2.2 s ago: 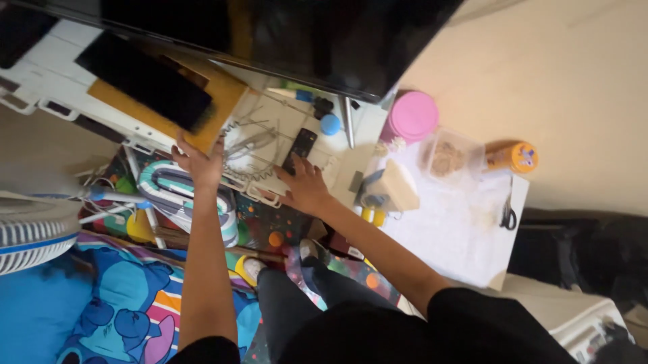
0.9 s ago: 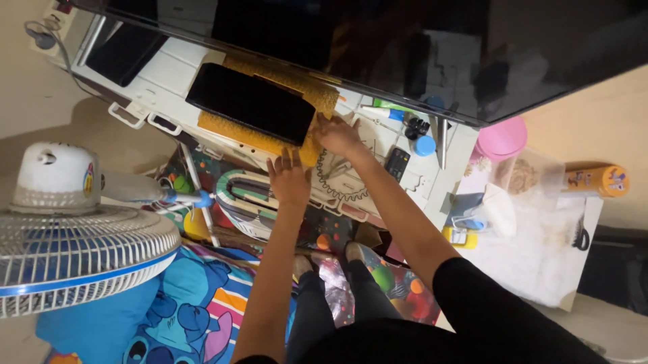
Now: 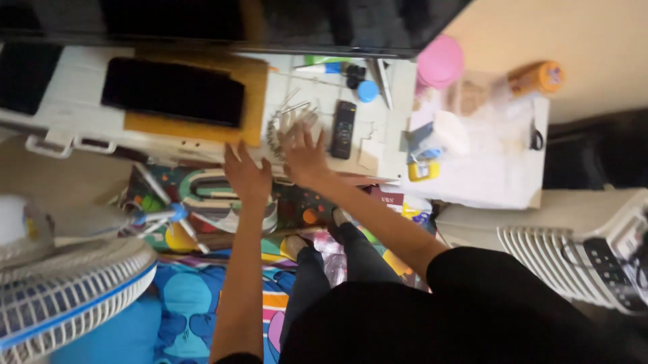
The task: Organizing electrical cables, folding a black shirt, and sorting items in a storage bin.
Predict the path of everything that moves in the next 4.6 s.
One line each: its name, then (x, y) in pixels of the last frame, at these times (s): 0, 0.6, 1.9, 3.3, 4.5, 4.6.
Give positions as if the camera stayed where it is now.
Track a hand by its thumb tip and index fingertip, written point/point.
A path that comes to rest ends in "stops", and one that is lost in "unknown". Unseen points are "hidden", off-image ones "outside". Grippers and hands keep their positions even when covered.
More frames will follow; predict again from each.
coiled wire bundle: (294, 129) (304, 145) (295, 96) (295, 96) hidden hidden
black remote control: (343, 129) (351, 138) (341, 102) (341, 102) hidden hidden
left hand: (269, 161)/(242, 141) (310, 179)/(292, 161) (354, 175)/(354, 163) (552, 302)/(564, 286) (543, 355)/(531, 346) (531, 352)/(516, 344)
right hand: (286, 166)/(282, 127) (336, 165)/(347, 146) (354, 179)/(354, 158) (547, 303)/(553, 282) (541, 356)/(551, 344) (540, 359)/(552, 348)

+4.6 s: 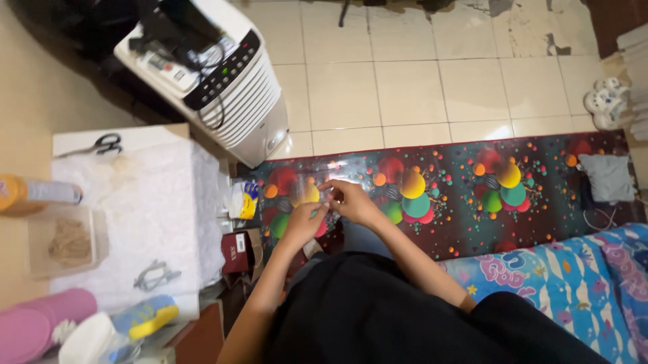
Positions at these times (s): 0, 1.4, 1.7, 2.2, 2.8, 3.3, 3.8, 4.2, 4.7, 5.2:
black shirt: hidden outside outside outside outside outside outside outside (587, 3) (638, 65)
left hand: (327, 207)/(327, 207) (453, 40)/(450, 25) outside outside outside outside outside (505, 33)/(491, 41) (552, 92)/(528, 88) outside
right hand: (331, 202)/(321, 188) (450, 46)/(448, 29) outside outside outside outside outside outside outside (644, 39)/(624, 65)

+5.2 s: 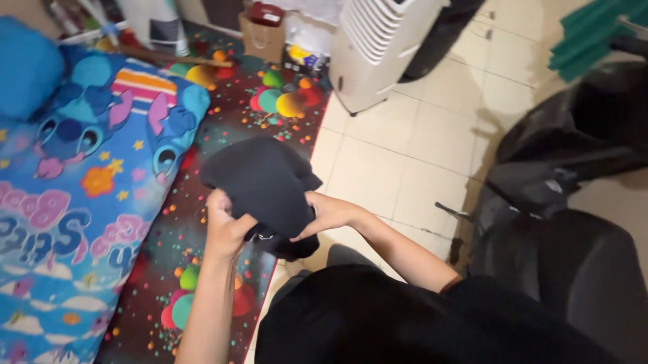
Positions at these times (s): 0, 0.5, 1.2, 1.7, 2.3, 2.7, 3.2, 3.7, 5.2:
black shirt: (265, 194) (171, 189) (141, 112) (95, 119) (37, 116) (61, 93) (51, 83) (54, 63) (19, 90)
left hand: (265, 208)/(255, 181) (164, 186)/(121, 158) (80, 99)/(95, 89) (93, 130)/(72, 102) outside outside outside outside outside
right hand: (295, 241)/(275, 215) (207, 218)/(190, 198) (173, 134)/(154, 121) (122, 104)/(94, 95) (46, 88)/(23, 56) (46, 64)/(27, 27) (1, 52)/outside (4, 32)/outside outside

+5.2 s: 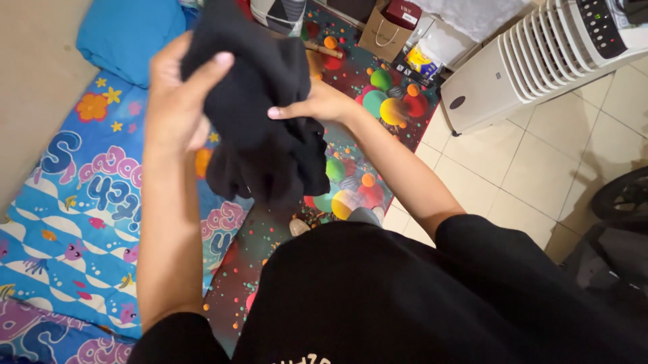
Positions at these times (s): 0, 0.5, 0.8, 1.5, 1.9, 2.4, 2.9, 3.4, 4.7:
black shirt: (261, 116) (266, 125) (227, 123) (288, 107) (284, 152) (266, 151) (304, 138) (326, 199) (481, 217)
left hand: (225, 62)/(221, 39) (258, 88)/(270, 65) (177, 86)/(179, 60) (198, 103)/(202, 95) (178, 110)/(190, 104) (221, 102)/(235, 98) (207, 131)/(216, 128) (298, 156)/(308, 156) (444, 175)/(433, 188)
right hand: (274, 117)/(263, 82) (260, 129)/(246, 124) (273, 132)/(258, 113) outside (305, 135)/(305, 122) (309, 186)/(295, 161) (317, 150)/(315, 126) (374, 169)/(355, 166) (531, 264)/(529, 240)

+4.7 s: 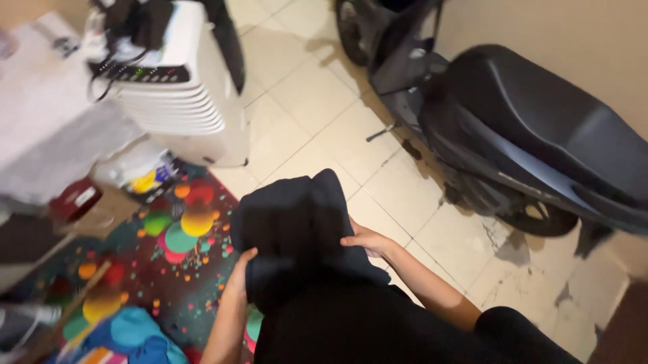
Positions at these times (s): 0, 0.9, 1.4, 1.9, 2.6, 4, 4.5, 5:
black shirt: (299, 238) (518, 144) outside (585, 143) (593, 149) (640, 112) stops
left hand: (252, 248)/(266, 255) (487, 110)/(496, 124) outside (557, 125)/(553, 139) (559, 128)/(550, 140) (622, 129)/(644, 106) (610, 121)/(637, 98) (541, 94)/(556, 78)
right hand: (341, 242)/(330, 208) (561, 182)/(572, 164) outside (632, 153)/(645, 155) outside (641, 118)/outside (634, 112)/outside (551, 83)/(558, 64)

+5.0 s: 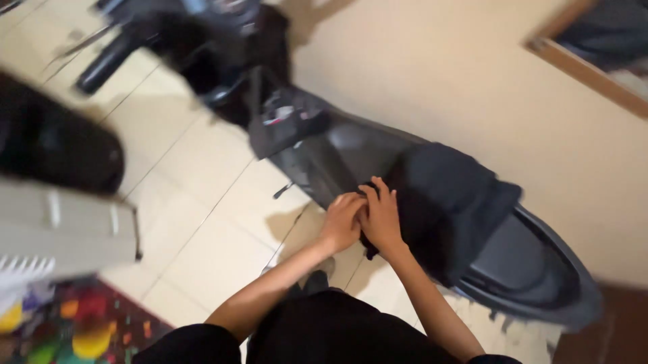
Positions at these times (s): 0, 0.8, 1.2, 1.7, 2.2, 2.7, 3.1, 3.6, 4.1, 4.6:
left hand: (356, 221)/(365, 202) outside outside outside outside outside outside outside outside outside
right hand: (362, 208)/(364, 187) outside outside outside outside outside outside outside outside outside

